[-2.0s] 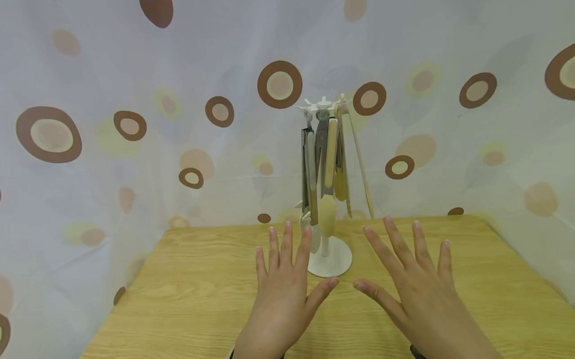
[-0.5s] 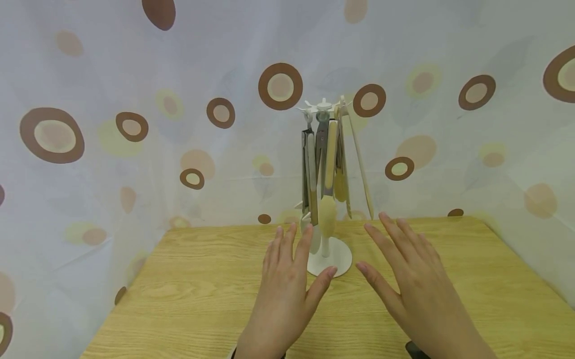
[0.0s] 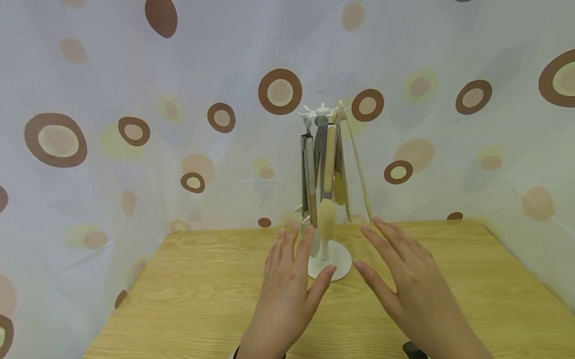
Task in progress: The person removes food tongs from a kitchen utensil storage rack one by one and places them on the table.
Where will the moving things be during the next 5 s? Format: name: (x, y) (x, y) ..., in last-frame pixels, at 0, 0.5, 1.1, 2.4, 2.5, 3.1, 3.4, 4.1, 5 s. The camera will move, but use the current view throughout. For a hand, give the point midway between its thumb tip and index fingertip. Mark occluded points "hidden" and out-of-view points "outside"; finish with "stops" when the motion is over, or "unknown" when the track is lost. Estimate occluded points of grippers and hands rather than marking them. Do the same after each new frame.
left hand: (328, 244) (330, 239) (327, 224) (315, 164) (315, 158) (310, 126) (313, 120) (323, 116) (324, 117)
right hand: (362, 243) (361, 240) (360, 241) (362, 239) (361, 239) (361, 240) (361, 239) (363, 238) (364, 232)

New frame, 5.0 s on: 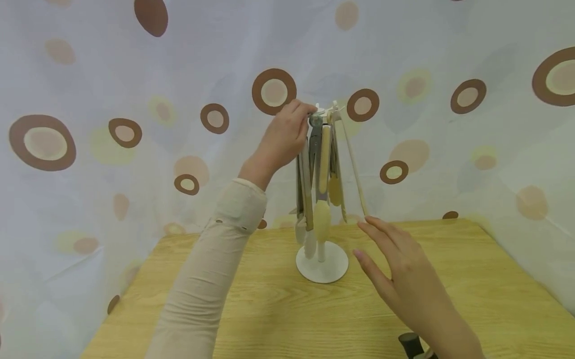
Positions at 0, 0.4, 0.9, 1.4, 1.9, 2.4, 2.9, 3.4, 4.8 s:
beige plastic tongs: (348, 166) (348, 166) (348, 166) (348, 166) (348, 166) (346, 165) (348, 165) (350, 163) (363, 162)
right hand: (359, 234) (367, 221) (367, 202) (358, 183) (352, 175) (348, 174) (353, 175) (355, 174) (367, 172)

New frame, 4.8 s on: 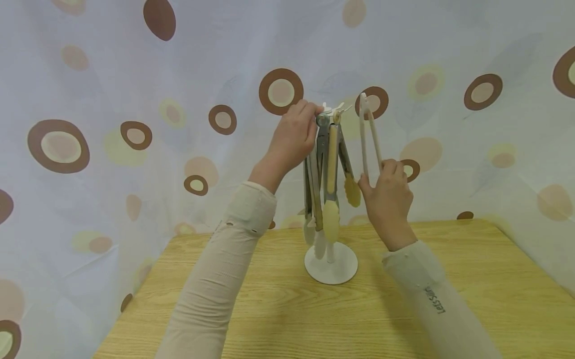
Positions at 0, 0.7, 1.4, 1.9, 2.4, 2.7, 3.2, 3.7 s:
beige plastic tongs: (372, 162) (383, 166) (397, 178) (402, 184) (408, 191) (410, 197) (419, 206) (437, 220)
right hand: (376, 171) (385, 175) (398, 187) (403, 194) (409, 200) (411, 204) (418, 212) (435, 229)

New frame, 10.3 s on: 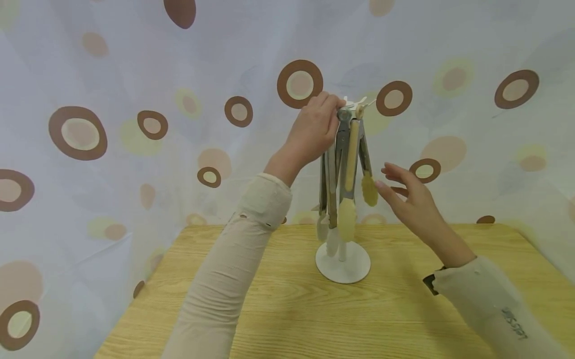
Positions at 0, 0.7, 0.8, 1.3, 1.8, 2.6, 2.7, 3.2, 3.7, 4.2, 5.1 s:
yellow-tipped steel tongs: (356, 170) (356, 170) (356, 170) (360, 169) (362, 170) (365, 167) (365, 167) (368, 167) (376, 169) (388, 175) (404, 195)
right hand: (383, 174) (363, 163) stops

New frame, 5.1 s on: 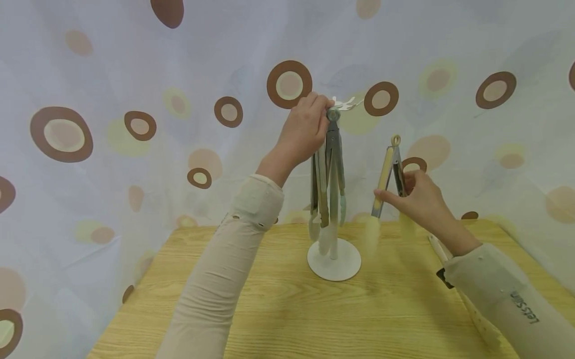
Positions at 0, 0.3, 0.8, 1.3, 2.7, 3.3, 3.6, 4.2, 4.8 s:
yellow-tipped steel tongs: (392, 192) (392, 200) (394, 211) (396, 223) (406, 252) (409, 258) (410, 262) (410, 266) (410, 269)
right hand: (391, 184) (391, 189) (392, 202) (392, 219) (398, 245) (399, 250) (400, 247) (397, 252) (397, 258)

